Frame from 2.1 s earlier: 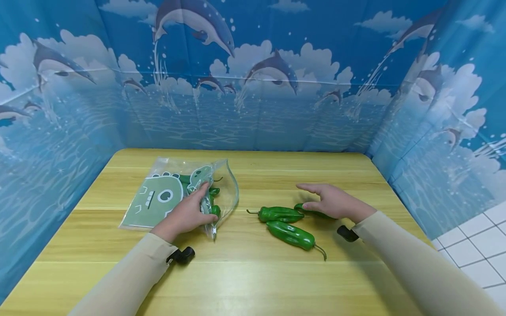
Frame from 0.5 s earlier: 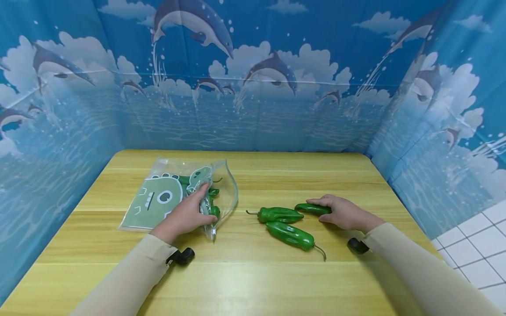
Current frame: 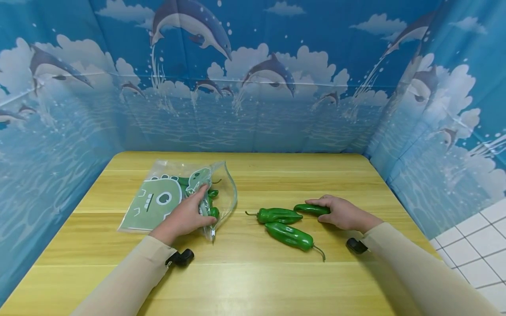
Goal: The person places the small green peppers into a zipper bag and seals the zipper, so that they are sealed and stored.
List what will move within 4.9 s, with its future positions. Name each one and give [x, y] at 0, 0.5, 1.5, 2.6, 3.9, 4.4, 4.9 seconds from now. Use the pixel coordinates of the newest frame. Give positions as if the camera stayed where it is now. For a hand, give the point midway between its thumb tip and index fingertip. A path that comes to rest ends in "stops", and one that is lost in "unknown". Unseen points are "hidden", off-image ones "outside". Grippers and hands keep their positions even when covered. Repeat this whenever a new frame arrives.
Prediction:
small green pepper: [312, 210] [313, 209] [311, 196] [234, 187] [221, 192] [218, 193] [217, 192]
right hand: [319, 210] [319, 210] [319, 196] [245, 189] [233, 193] [229, 195] [231, 198]

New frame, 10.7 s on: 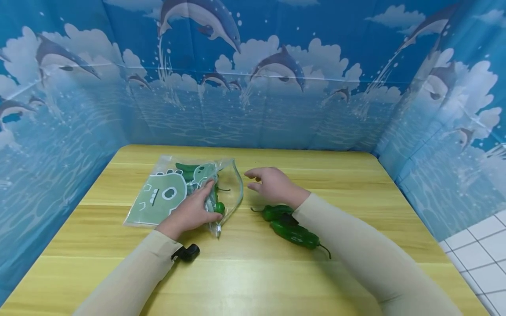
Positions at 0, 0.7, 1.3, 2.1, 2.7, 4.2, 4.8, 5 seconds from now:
plump green pepper: [281, 212] [281, 212] [281, 212] [282, 213] [283, 212] [283, 212] [282, 206] [280, 200]
right hand: [254, 181] [281, 189] [290, 203] [295, 212] [296, 212] [295, 211] [295, 204] [293, 199]

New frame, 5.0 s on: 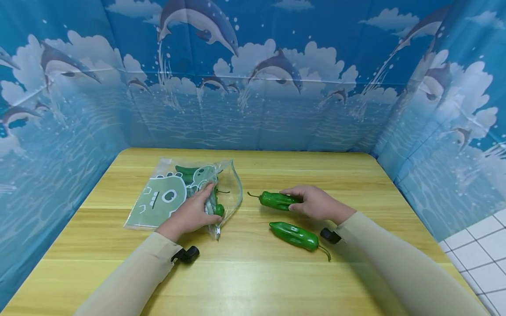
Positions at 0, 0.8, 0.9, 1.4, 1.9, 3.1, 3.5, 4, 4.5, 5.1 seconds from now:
plump green pepper: [279, 201] [260, 191] [257, 191] [248, 194] [245, 197] [235, 201] [234, 199] [231, 198] stops
right hand: [292, 200] [272, 190] [269, 190] [259, 192] [256, 195] [247, 198] [248, 196] [243, 195] [246, 191] [242, 191]

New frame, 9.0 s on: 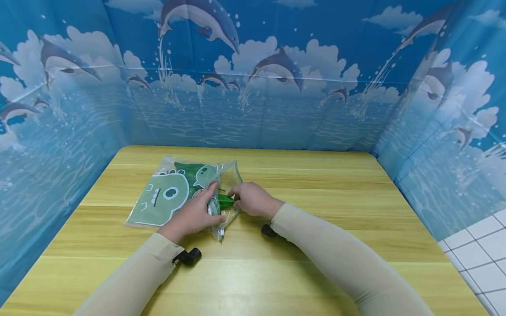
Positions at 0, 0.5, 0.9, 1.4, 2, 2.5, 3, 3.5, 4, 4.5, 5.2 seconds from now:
right hand: [239, 201] [238, 201] [238, 201] [237, 201] [236, 202] [235, 200] [235, 199] [250, 193] [273, 194] [287, 211] [300, 231]

